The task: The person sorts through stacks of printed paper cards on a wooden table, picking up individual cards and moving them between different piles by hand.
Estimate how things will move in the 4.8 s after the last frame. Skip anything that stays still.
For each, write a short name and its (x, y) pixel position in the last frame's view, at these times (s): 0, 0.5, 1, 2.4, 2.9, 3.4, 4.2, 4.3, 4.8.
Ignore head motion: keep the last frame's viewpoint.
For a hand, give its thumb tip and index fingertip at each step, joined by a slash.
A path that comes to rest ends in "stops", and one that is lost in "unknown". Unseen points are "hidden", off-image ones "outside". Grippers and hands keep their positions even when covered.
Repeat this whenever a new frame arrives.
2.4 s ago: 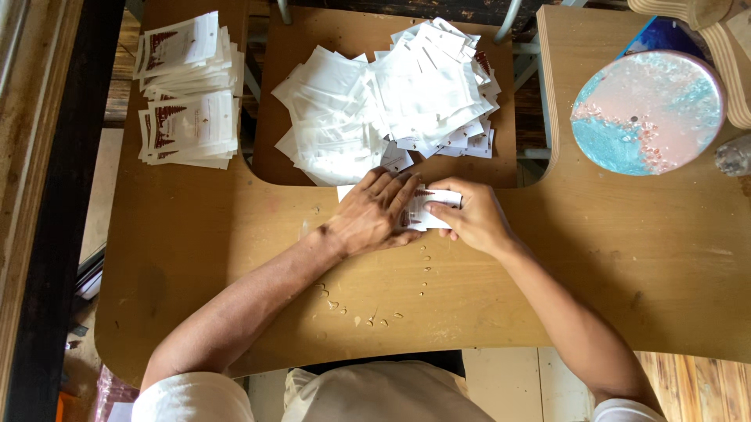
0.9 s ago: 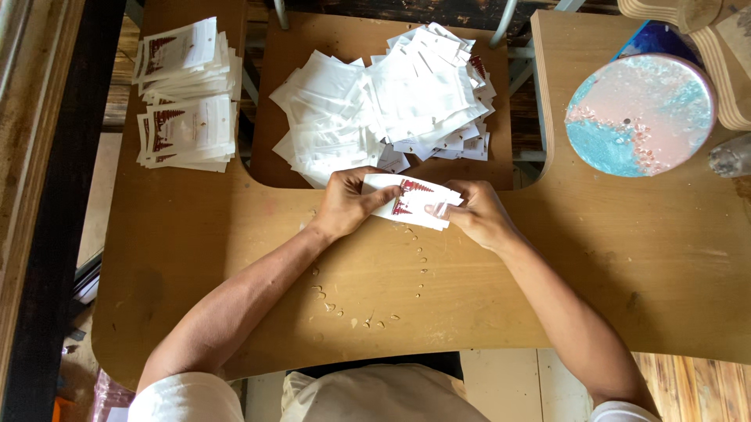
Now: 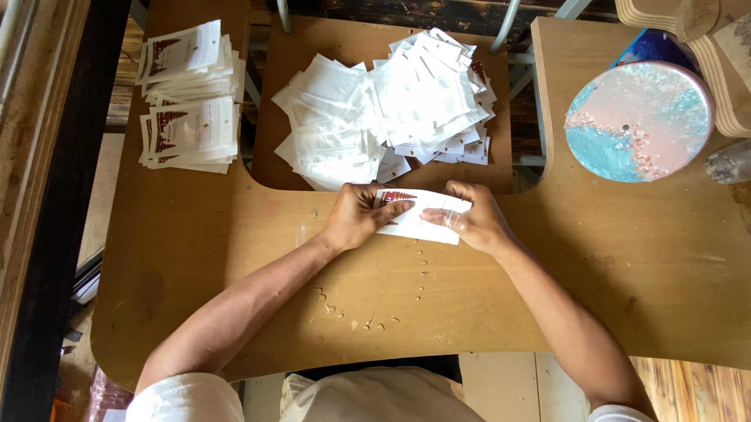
white plastic pouch with clear front: (415, 216) (411, 184) (398, 239) (391, 200) (204, 54) (209, 90) (202, 124) stops
white card with red print: (413, 215) (401, 186) (392, 248) hidden hidden hidden (193, 125) stops
left hand: (412, 210)/(405, 212) (399, 175)/(395, 195) (410, 213)/(408, 211) (410, 238)/(409, 165) (211, 93)/outside (205, 126)/(226, 52) (342, 125)/(328, 52) (385, 126)/(378, 54) (448, 128)/(451, 66)
right hand: (423, 215)/(443, 217) (464, 182)/(435, 191) (412, 221)/(417, 219) (415, 224)/(415, 242) (416, 210)/(406, 220) (411, 207)/(406, 219) (413, 208)/(407, 217) (413, 208)/(408, 217) (436, 170)/(435, 170)

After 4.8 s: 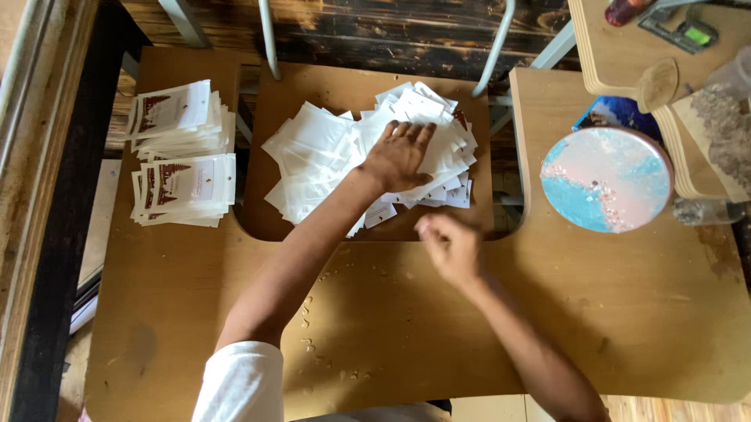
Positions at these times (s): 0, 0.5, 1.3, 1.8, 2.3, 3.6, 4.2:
white plastic pouch with clear front: (420, 148) (416, 216) (396, 269) (366, 254) (366, 249) stops
white card with red print: hidden hidden (447, 232) (420, 231) (424, 229) (426, 235) (425, 236)
left hand: (432, 182)/(433, 124) (415, 246)/(430, 186) (420, 303)/(407, 246) (394, 286)/(379, 222) (392, 280)/(376, 220) stops
right hand: (420, 227)/(419, 226) (438, 204)/(434, 194) (456, 218)/(459, 203) (441, 229)/(439, 221) (447, 225)/(448, 217) stops

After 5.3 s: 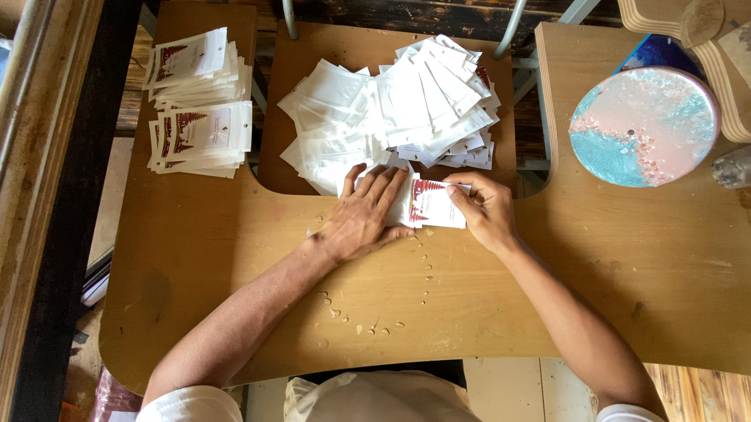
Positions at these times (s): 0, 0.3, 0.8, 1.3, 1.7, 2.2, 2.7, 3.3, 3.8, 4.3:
white plastic pouch with clear front: (384, 198) (383, 200) (381, 202) (382, 207) (383, 200) (402, 217) (408, 208) (414, 216) (409, 191) (424, 216)
white card with red print: (440, 204) (440, 205) (434, 208) (426, 213) (422, 201) (414, 219) (421, 207) (421, 215) (401, 191) (418, 225)
left hand: (414, 236)/(406, 169) (414, 236)/(406, 171) (413, 237)/(406, 178) (414, 241)/(413, 184) (415, 230)/(405, 173) (428, 255)/(425, 191) (386, 197)/(384, 192) (398, 202)/(391, 204) (379, 175)/(379, 188) (400, 222)/(405, 224)
right hand: (450, 192)/(446, 182) (446, 196)/(446, 183) (440, 201)/(439, 189) (433, 205)/(431, 193) (448, 197)/(447, 207) (433, 222)/(433, 225) (433, 209)/(439, 212) (428, 221)/(439, 224) (453, 189)/(442, 206) (449, 198)/(448, 197)

